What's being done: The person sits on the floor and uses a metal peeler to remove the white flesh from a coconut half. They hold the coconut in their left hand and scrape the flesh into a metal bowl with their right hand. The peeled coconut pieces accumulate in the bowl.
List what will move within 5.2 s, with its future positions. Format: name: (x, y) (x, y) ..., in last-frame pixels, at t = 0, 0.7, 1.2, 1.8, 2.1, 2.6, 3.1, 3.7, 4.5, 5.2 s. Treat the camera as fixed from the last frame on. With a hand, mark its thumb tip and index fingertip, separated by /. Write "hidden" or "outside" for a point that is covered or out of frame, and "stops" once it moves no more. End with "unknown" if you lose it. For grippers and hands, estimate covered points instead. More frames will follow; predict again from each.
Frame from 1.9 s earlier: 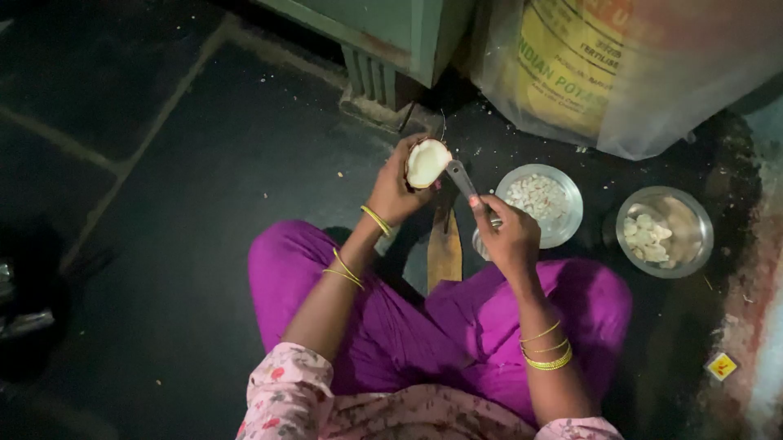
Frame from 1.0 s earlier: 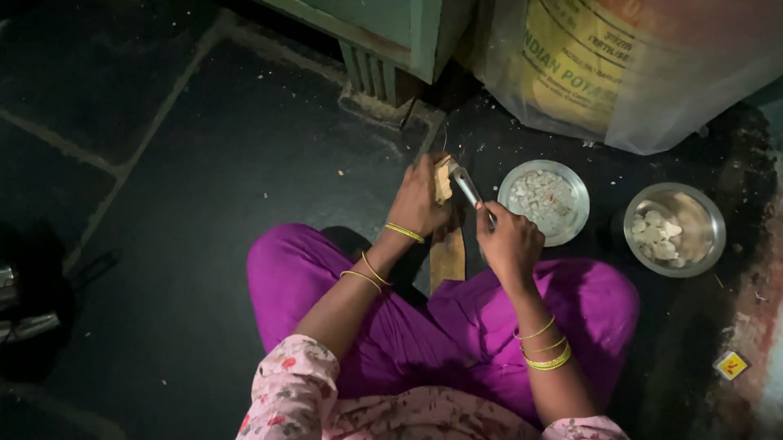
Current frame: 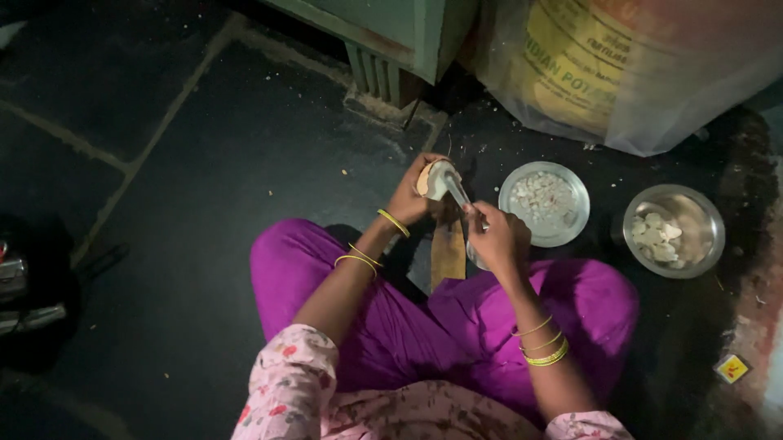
coconut half with white flesh: (436, 180) (440, 185) (434, 167) (431, 174) (416, 159) (416, 174) (431, 191) (434, 191) (433, 188) (433, 180)
steel ladle: (470, 215) (503, 201) (478, 207) (479, 207) (458, 224) (443, 251) (446, 257) (448, 256) (439, 257) (451, 239)
left hand: (443, 208)/(447, 162) (424, 150)/(446, 166) (419, 153)/(441, 143) (412, 153)/(437, 153) (391, 153)/(423, 135) (371, 136)/(424, 152) (397, 141)/(450, 181) (400, 148)/(450, 178) (402, 158)/(443, 170) (394, 143)/(448, 161)
right hand: (466, 206)/(472, 212) (498, 195)/(504, 198) (473, 201)/(481, 195) (475, 200)/(482, 201) (456, 215)/(453, 225) (436, 234)/(433, 252) (439, 241)/(434, 252) (438, 239)/(434, 251) (432, 237)/(430, 252) (439, 228)/(445, 234)

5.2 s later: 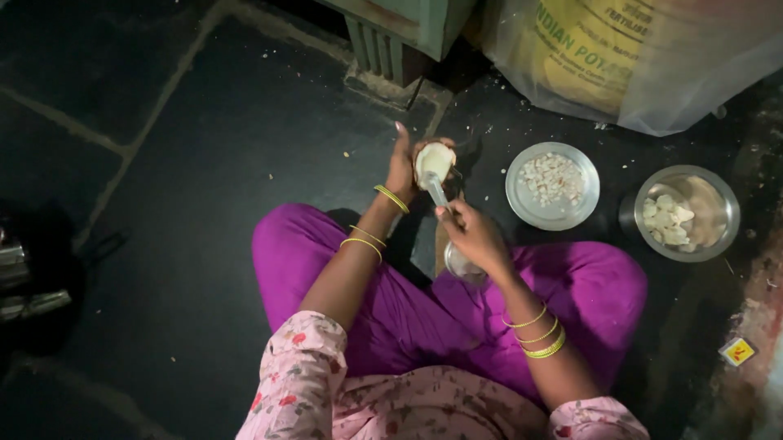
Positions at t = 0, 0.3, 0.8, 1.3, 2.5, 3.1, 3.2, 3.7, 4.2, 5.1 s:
coconut half with white flesh: (434, 163) (445, 173) (448, 179) (441, 202) (448, 180) (445, 174) (454, 180) (459, 185) (457, 189) (439, 167)
steel ladle: (453, 224) (461, 224) (462, 229) (461, 238) (448, 235) (483, 201) (479, 200) (477, 199) (482, 198) (560, 189)
left hand: (394, 124)/(450, 143) (407, 120)/(470, 150) (420, 125)/(472, 169) (438, 153)/(457, 197) (437, 139)/(468, 173) (415, 130)/(462, 152) (429, 136)/(470, 160) (441, 142)/(476, 168) (455, 156)/(473, 179) (430, 135)/(448, 153)
right hand: (441, 213)/(446, 218) (444, 212)/(454, 224) (453, 214)/(465, 229) (451, 224)/(462, 235) (441, 208)/(442, 235) (459, 202)/(464, 199) (452, 202)/(460, 192) (453, 196)/(450, 193) (459, 195)/(455, 194) (543, 178)/(559, 178)

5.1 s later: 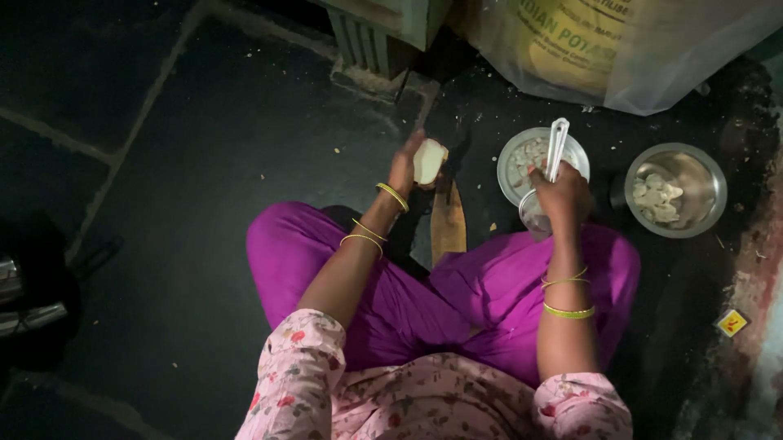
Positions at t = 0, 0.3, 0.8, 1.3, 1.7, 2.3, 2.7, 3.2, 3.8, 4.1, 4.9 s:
coconut half with white flesh: (428, 161) (430, 160) (440, 174) (444, 177) (445, 182) (445, 179) (440, 179) (435, 166) (456, 186) (453, 179) (434, 164)
steel ladle: (548, 178) (505, 184) (459, 218) (461, 220) (456, 227) (440, 228) (433, 227) (471, 198) (472, 195) (477, 192) (572, 169)
left hand: (418, 130)/(437, 148) (408, 125)/(443, 142) (433, 135)/(464, 163) (438, 139)/(464, 166) (441, 156)/(464, 175) (437, 152)/(457, 165) (433, 152)/(461, 166) (414, 137)/(448, 148) (444, 152)/(471, 171) (439, 148)/(462, 169) (408, 130)/(446, 141)
right hand: (531, 168)/(547, 168) (509, 163)/(493, 186) (447, 197)/(452, 223) (451, 198)/(457, 224) (445, 202)/(454, 230) (436, 203)/(436, 227) (430, 198)/(427, 213) (457, 190)/(455, 200) (450, 190)/(451, 184) (454, 192)/(459, 189) (578, 147)/(563, 153)

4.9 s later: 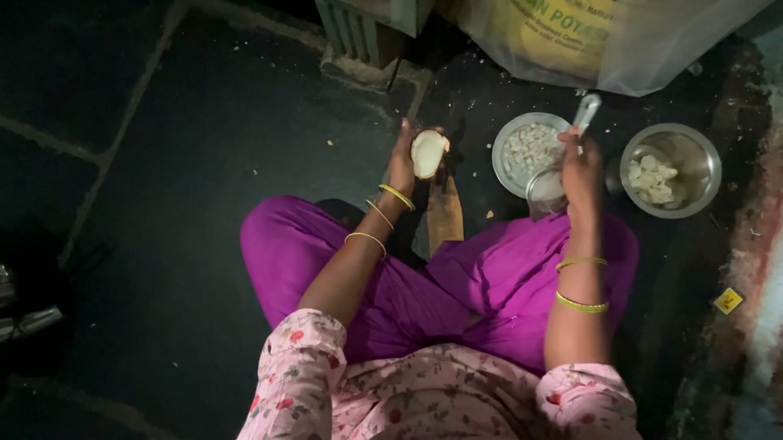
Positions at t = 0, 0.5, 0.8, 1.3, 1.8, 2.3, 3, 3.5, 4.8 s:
coconut half with white flesh: (428, 154) (431, 155) (439, 163) (437, 162) (442, 154) (440, 157) (443, 158) (440, 167) (440, 183)
steel ladle: (568, 155) (459, 208) (458, 211) (457, 216) (454, 209) (457, 210) (456, 211) (459, 215) (442, 232)
left hand: (401, 121)/(440, 130) (403, 123)/(444, 137) (419, 128)/(455, 148) (412, 121)/(458, 154) (425, 133)/(451, 132) (419, 123)/(458, 138) (424, 121)/(465, 137) (415, 123)/(466, 150) (444, 155)/(462, 177)
right hand: (574, 133)/(559, 139) (450, 188)/(452, 214) (446, 190)/(451, 213) (442, 199)/(451, 219) (445, 189)/(449, 211) (446, 192)/(452, 212) (446, 191)/(454, 214) (449, 194)/(456, 218) (433, 206)/(435, 226)

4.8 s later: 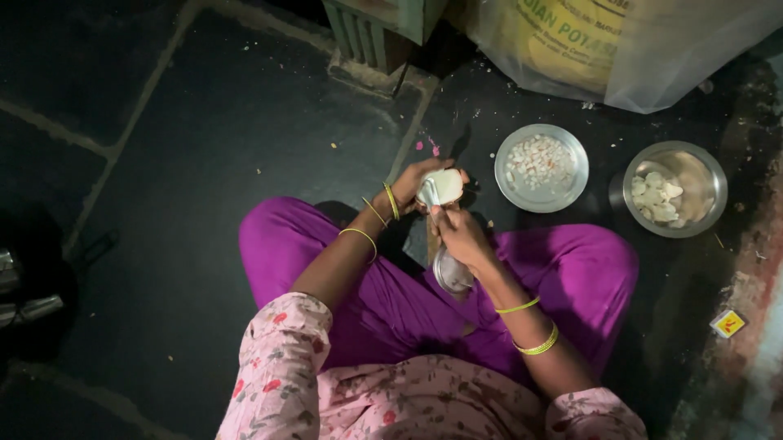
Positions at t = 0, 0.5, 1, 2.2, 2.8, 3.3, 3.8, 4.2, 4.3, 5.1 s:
coconut half with white flesh: (442, 187) (440, 185) (438, 192) (440, 170) (440, 171) (435, 166) (449, 193) stops
steel ladle: (443, 236) (443, 232) (443, 235) (437, 223) (453, 225) (457, 219) (463, 196) stops
left hand: (446, 160)/(464, 182) (441, 164)/(459, 180) (442, 183)/(458, 179) (437, 145)/(456, 158) (437, 146)/(460, 154) (428, 144)/(454, 148) (449, 165)/(465, 162) (451, 168)/(467, 165) (456, 165)/(472, 174) (458, 163)/(469, 170)
right hand: (435, 210)/(436, 230) (435, 210)/(438, 230) (434, 208)/(439, 228) (431, 200)/(433, 225) (444, 208)/(444, 220) (448, 199)/(450, 220) (436, 195)/(448, 181) (442, 194)/(457, 186) (442, 197)/(459, 187) (449, 196)/(459, 190)

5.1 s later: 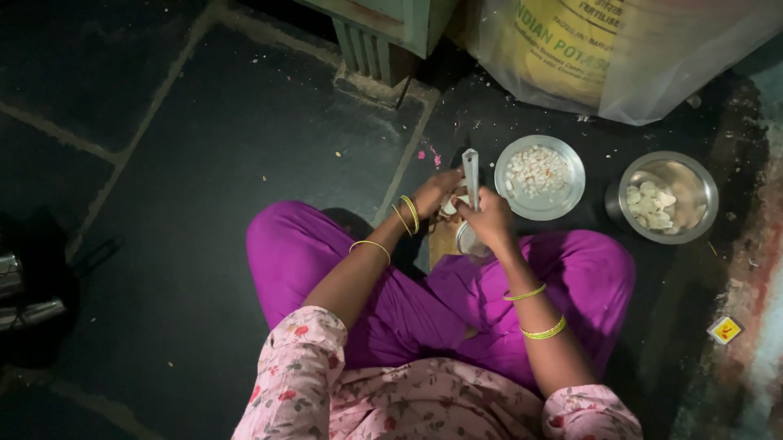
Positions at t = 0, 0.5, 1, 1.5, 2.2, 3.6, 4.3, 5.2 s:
coconut half with white flesh: (454, 202) (453, 202) (454, 202) (453, 202) (453, 183) (441, 198) (451, 194) (449, 182)
steel ladle: (472, 204) (467, 202) (468, 203) (467, 205) (470, 202) (451, 241) (448, 238) (447, 234)
left hand: (462, 169)/(473, 176) (455, 175)/(461, 188) (458, 173)/(468, 183) (458, 177)/(466, 186) (445, 153)/(467, 167) (451, 164)/(465, 198) (451, 173)/(468, 183) (447, 157)/(469, 165)
right hand: (453, 202)/(463, 196) (454, 202)/(458, 200) (453, 198)/(456, 197) (455, 201)/(455, 201) (473, 181)/(457, 194) (441, 216)/(449, 233) (441, 212)/(439, 231) (440, 205)/(440, 226)

